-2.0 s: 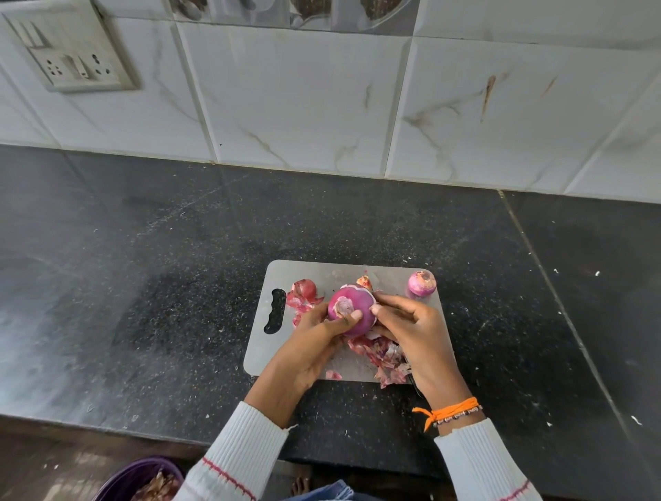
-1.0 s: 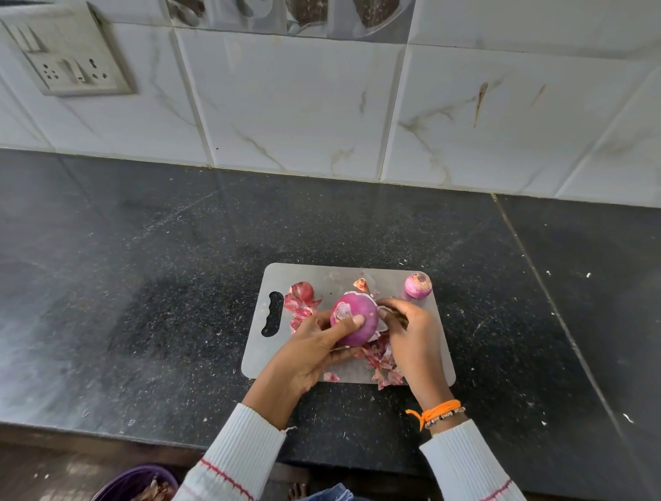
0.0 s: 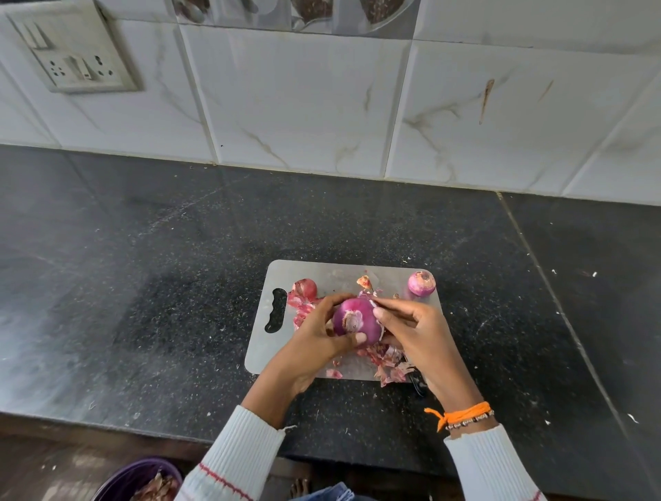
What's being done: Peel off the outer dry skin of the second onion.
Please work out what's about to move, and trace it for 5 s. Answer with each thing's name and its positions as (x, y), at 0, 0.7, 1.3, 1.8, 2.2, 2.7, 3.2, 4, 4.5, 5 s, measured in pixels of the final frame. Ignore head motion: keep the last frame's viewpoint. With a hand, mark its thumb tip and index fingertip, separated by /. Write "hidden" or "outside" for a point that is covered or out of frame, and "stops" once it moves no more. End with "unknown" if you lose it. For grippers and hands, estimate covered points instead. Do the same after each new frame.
large purple onion: (357, 320) (364, 326) (373, 326) (354, 313) (361, 322) (356, 319) (351, 320) (350, 311) (337, 311) (337, 311)
black-handled knife: (414, 379) (414, 379) (414, 379) (414, 379) (414, 379) (404, 342) (397, 313) (365, 296) (346, 305) (338, 306)
left hand: (368, 339)/(361, 297) (375, 340)/(369, 303) (382, 338)/(383, 301) (343, 292)/(369, 299) (362, 299)/(376, 314) (352, 297)/(363, 306) (346, 300)/(357, 307) (338, 281)/(363, 288) (338, 293)/(345, 286) (338, 289)/(348, 292)
right hand: (372, 313)/(369, 295) (387, 310)/(384, 298) (414, 299)/(402, 292) (384, 311)/(373, 279) (383, 309)/(379, 305) (401, 327)/(409, 313) (397, 326)/(411, 315) (373, 322)/(372, 326) (354, 334)/(364, 316) (354, 332)/(362, 311)

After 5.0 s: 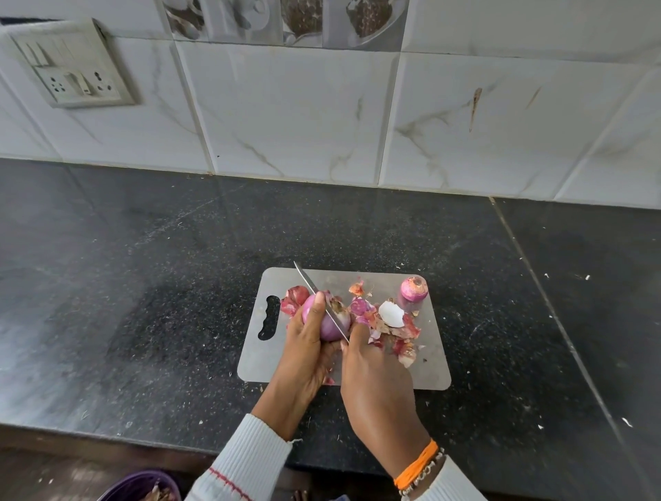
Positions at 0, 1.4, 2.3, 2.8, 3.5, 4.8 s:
black-handled knife: (328, 312) (324, 302) (340, 301) (338, 291) (330, 289) (366, 353)
left hand: (327, 295)/(339, 298) (322, 275)/(329, 305) (331, 302)/(353, 301) (334, 301)/(346, 296) (329, 301)/(341, 299) (340, 304)/(344, 300)
right hand: (344, 338)/(352, 317) (342, 378)/(352, 345) (357, 323)/(353, 326) (354, 312)/(348, 317) (353, 307)/(348, 309) (351, 306)/(348, 294)

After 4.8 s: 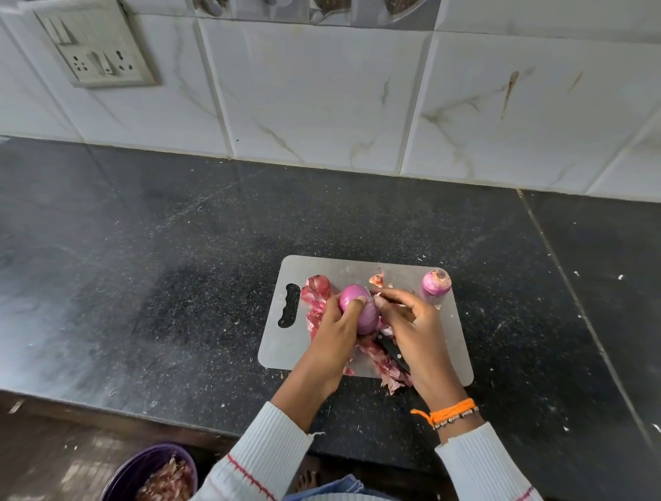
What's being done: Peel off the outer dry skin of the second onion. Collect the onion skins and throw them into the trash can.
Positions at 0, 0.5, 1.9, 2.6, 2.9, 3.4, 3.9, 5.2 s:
large purple onion: (358, 309) (368, 307) (409, 319) (432, 330) (456, 324) (460, 327) (465, 332) (465, 332)
black-handled knife: (383, 342) (383, 342) (383, 342) (383, 342) (383, 342) (383, 342) (391, 343) (426, 332)
left hand: (364, 295)/(367, 291) (375, 293)/(376, 290) (398, 300)/(394, 307) (393, 322)/(411, 311) (402, 329)/(422, 320) (389, 322)/(409, 312) (386, 318)/(401, 315) (382, 369)/(368, 315)
right hand: (375, 298)/(372, 286) (398, 298)/(393, 293) (424, 294)/(398, 298) (417, 326)/(438, 307) (432, 333)/(462, 300) (442, 329)/(462, 300) (382, 340)/(391, 324) (415, 364)/(430, 343)

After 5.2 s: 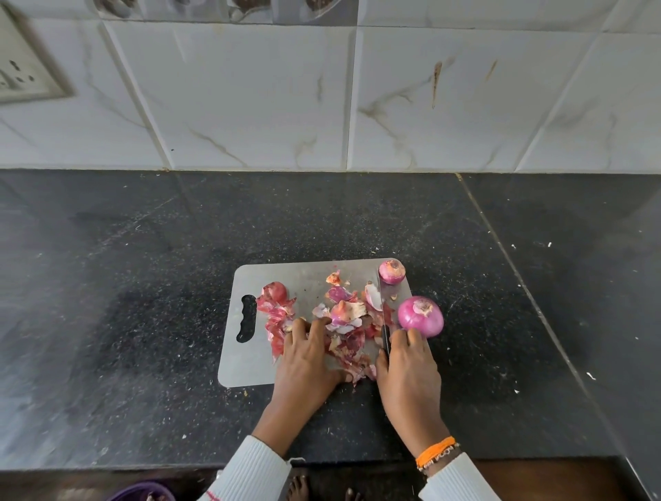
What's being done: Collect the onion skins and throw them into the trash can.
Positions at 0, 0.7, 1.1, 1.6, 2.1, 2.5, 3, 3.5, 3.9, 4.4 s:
black-handled knife: (384, 323) (395, 345) (386, 337) (340, 326) hidden hidden hidden hidden hidden (358, 317)
large bunch of onion skins: (348, 323) (341, 322) (342, 323) (307, 317) (300, 319) (301, 321) (304, 321) (299, 316) (290, 319) (143, 413)
left hand: (346, 366)/(327, 315) (336, 355)/(332, 305) (332, 358)/(334, 309) (317, 354)/(322, 306) (290, 364)/(279, 272) (284, 356)/(290, 279) (283, 331)/(291, 295) (287, 323)/(291, 310) (281, 332)/(278, 321) (132, 436)/(121, 423)
right hand: (377, 356)/(390, 333) (375, 367)/(397, 367) (365, 356)/(384, 347) (334, 349)/(344, 333) (310, 339)/(322, 271) (322, 355)/(294, 279) (328, 317)/(287, 295) (319, 307)/(304, 308) (300, 320)/(293, 297) (131, 435)/(128, 391)

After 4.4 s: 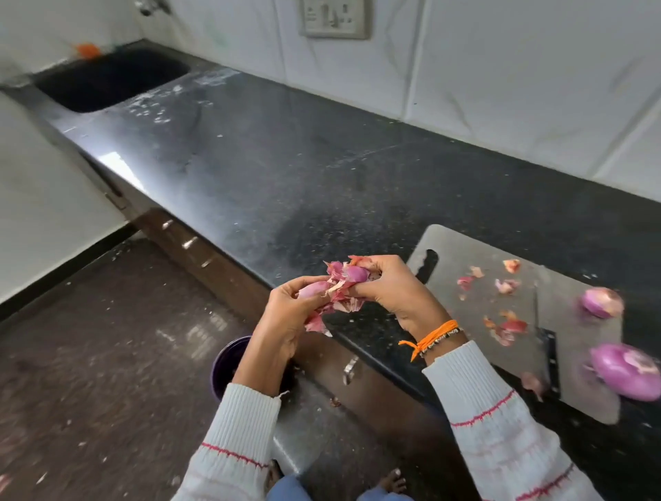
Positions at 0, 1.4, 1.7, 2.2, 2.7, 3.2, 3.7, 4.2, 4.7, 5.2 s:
large bunch of onion skins: (335, 288) (245, 382) (257, 370) stops
small bunch of onion skin scraps: (505, 326) (505, 326) (505, 326) (505, 326) (505, 326) (505, 326) (505, 326) (506, 328) (477, 321) (481, 316)
left hand: (336, 295)/(334, 283) (225, 377)/(228, 368) (214, 364)/(218, 358) (204, 312)/(210, 306) (333, 293)/(344, 292) (463, 334)/(469, 323) (468, 348)/(472, 345) (448, 310)/(448, 281) (458, 279)/(472, 257) (454, 302)/(471, 270)
right hand: (336, 294)/(340, 267) (237, 373)/(237, 365) (234, 357)/(230, 357) (223, 318)/(212, 315) (361, 287)/(349, 282) (518, 351)/(520, 336) (521, 367)/(517, 362) (510, 333)/(519, 312) (510, 280)/(503, 254) (515, 308)/(507, 273)

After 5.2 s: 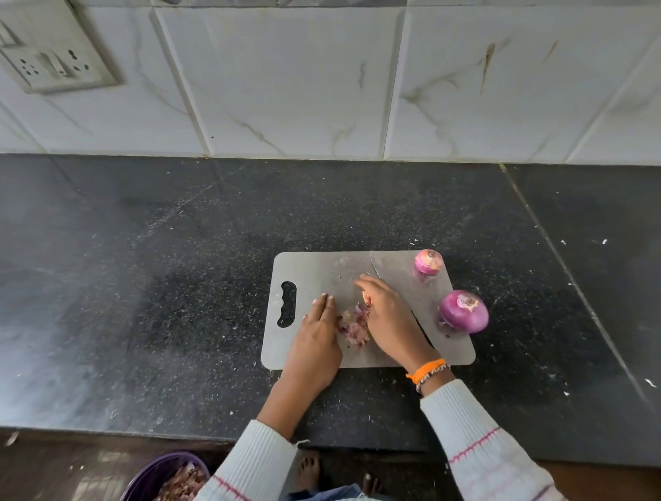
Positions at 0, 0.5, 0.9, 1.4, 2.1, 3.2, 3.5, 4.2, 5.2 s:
small bunch of onion skin scraps: (354, 324) (355, 329) (348, 326) (342, 325) (380, 306) (369, 313) (303, 346) outside outside
left hand: (326, 327)/(328, 287) (316, 332)/(325, 303) (300, 328)/(322, 308) (305, 324)/(325, 310) (355, 335)/(356, 301) (331, 314)/(337, 311) (260, 356)/(273, 363) outside outside
right hand: (376, 302)/(357, 274) (358, 351)/(372, 303) (344, 357)/(347, 290) (343, 322)/(337, 324) (379, 307)/(374, 299) (366, 320)/(362, 309) (301, 351)/(295, 344) outside outside

